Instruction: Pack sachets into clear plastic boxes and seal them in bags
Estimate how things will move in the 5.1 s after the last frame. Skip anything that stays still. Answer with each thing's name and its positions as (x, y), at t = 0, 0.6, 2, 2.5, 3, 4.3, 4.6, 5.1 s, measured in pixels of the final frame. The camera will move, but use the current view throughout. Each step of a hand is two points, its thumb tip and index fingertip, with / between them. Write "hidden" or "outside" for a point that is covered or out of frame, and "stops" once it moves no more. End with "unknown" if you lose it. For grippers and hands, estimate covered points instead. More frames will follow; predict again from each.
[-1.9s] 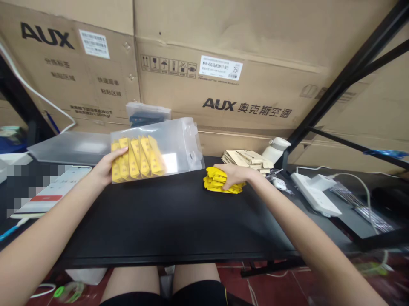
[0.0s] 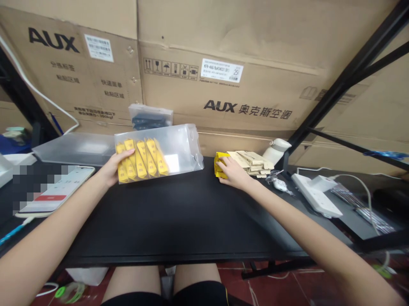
clear plastic box: (157, 154) (162, 157) (190, 184) (162, 168) (144, 138) (146, 139) (146, 139) (148, 144)
bunch of yellow sachets: (152, 158) (155, 162) hidden (223, 180) (220, 190) (219, 181) stops
bunch of yellow sachets: (127, 162) (130, 164) (153, 180) (129, 165) (118, 154) (120, 155) (120, 155) (123, 157)
left hand: (137, 151)/(140, 149) (140, 154)/(144, 151) (166, 173)/(165, 166) (134, 153)/(138, 152) (118, 141)/(122, 139) (121, 142)/(125, 141) (120, 142)/(125, 141) (122, 146)/(128, 143)
right hand: (220, 177)/(216, 165) (217, 170)/(218, 151) unknown

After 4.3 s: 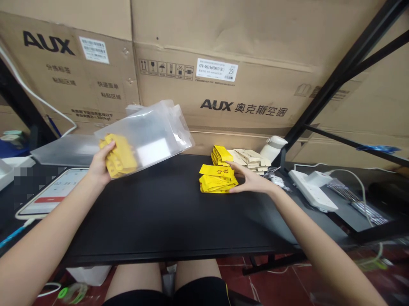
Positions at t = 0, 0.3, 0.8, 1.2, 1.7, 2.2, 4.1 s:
bunch of yellow sachets: (217, 179) (217, 178) (217, 181) (209, 182) (203, 189) (202, 182) (205, 164)
right hand: (229, 189)/(224, 162) (229, 178)/(224, 164) (227, 190)/(215, 160) (216, 191)/(199, 178) (207, 184)/(184, 185) (192, 202)/(186, 186) (209, 174)/(199, 147)

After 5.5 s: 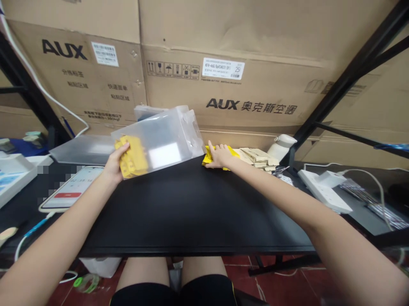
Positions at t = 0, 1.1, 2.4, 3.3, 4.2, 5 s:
clear plastic box: (157, 143) (157, 144) (156, 142) (164, 149) (182, 171) (194, 187)
bunch of yellow sachets: (131, 156) (131, 158) (130, 157) (136, 159) (150, 171) (159, 178)
left hand: (129, 146)/(135, 143) (131, 145)/(136, 144) (129, 145)/(134, 142) (137, 149)/(144, 148) (158, 161)/(159, 159) (153, 151)/(172, 165)
right hand: (204, 167)/(209, 142) (211, 173)/(208, 171) (211, 154)/(213, 151) (210, 165)/(205, 162) (211, 168)/(209, 162) (158, 192)/(173, 182)

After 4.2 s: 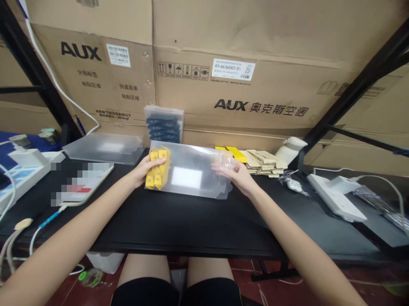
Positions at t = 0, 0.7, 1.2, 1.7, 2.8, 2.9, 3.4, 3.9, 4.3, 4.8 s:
clear plastic box: (189, 170) (199, 187) (199, 184) (196, 181) (157, 140) (156, 139) (155, 137) (156, 136) (154, 134) (154, 133)
bunch of yellow sachets: (157, 169) (166, 177) (165, 176) (163, 175) (216, 187) (218, 187) (217, 185) (216, 186) (204, 177) (209, 157)
left hand: (166, 160)/(166, 158) (161, 150)/(179, 164) (158, 148)/(178, 158) (156, 146)/(173, 156) (115, 136)/(139, 144) (114, 136)/(139, 144) (111, 136)/(137, 141) (112, 136)/(136, 141) stops
right hand: (218, 168)/(216, 163) (165, 190)/(180, 181) unknown

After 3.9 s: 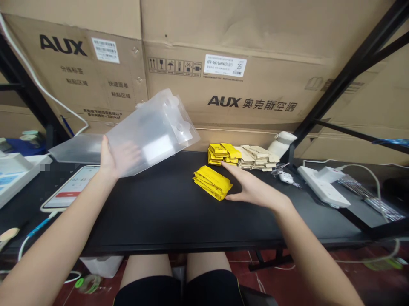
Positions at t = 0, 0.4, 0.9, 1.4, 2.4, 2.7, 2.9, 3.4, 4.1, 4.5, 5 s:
clear plastic box: (150, 135) (149, 132) (148, 132) (155, 145) (168, 178) (134, 161) (56, 142) (96, 141) stops
bunch of yellow sachets: (213, 183) (201, 174) (204, 154) (205, 155) (221, 152) stops
clear plastic box: (159, 127) (159, 127) (159, 127) (159, 127) (159, 127) (159, 127) (159, 127) (159, 127) (165, 132) (175, 153) (193, 164)
bunch of dark blue sachets: (157, 123) (157, 123) (157, 123) (157, 123) (157, 123) (157, 123) (157, 123) (157, 123) (165, 126) (184, 151) (206, 167)
row of dark blue sachets: (160, 139) (160, 139) (160, 139) (160, 139) (160, 139) (160, 139) (160, 139) (160, 139) (166, 143) (161, 154) (178, 163)
left hand: (103, 136)/(130, 141) (103, 136)/(128, 139) (102, 137)/(128, 139) (112, 135)/(138, 145) (171, 196)/(188, 178) (133, 182)/(152, 166) (98, 161)/(102, 138) (96, 150)/(105, 137) (159, 132)/(159, 114) (167, 159)/(163, 140) (190, 170)/(190, 137)
right hand: (227, 197)/(220, 166) (211, 186)/(202, 176) (205, 161)/(199, 152) (204, 164)/(204, 151) (201, 173)/(192, 180) (206, 167)/(196, 177) (203, 171)/(197, 178) (201, 175)/(197, 179) (200, 178)/(196, 179) (204, 176)/(206, 172) (209, 170)/(215, 158)

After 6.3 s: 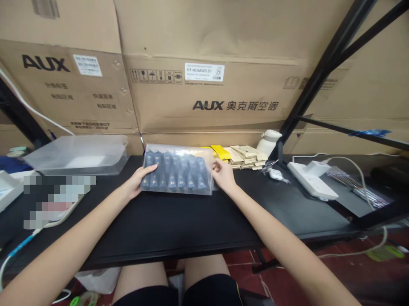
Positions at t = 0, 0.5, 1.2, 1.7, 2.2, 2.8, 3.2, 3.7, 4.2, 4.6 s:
clear plastic box: (177, 169) (180, 174) (189, 183) (189, 181) (187, 177) (183, 173) (149, 146) (147, 138) stops
bunch of dark blue sachets: (196, 173) (200, 180) (200, 189) (203, 187) (204, 185) (213, 178) (221, 176) (182, 192) (170, 203) (169, 202)
row of dark blue sachets: (164, 170) (164, 174) (168, 182) (170, 180) (168, 177) (164, 174) (135, 152) (131, 150) stops
left hand: (158, 167)/(161, 167) (157, 169)/(159, 167) (165, 183)/(166, 171) (165, 172)/(168, 174) (162, 169)/(164, 172) (157, 165)/(159, 166) (126, 149)/(128, 148) (121, 146)/(125, 144) (122, 147)/(127, 145) (121, 146)/(124, 144)
right hand: (207, 167)/(212, 168) (196, 175)/(195, 164) (189, 183)/(197, 165) (192, 179)/(198, 164) (195, 176)/(200, 162) (202, 170)/(204, 160) (214, 172)/(210, 161) (187, 202)/(171, 186) (185, 198)/(155, 189) (181, 213)/(160, 180)

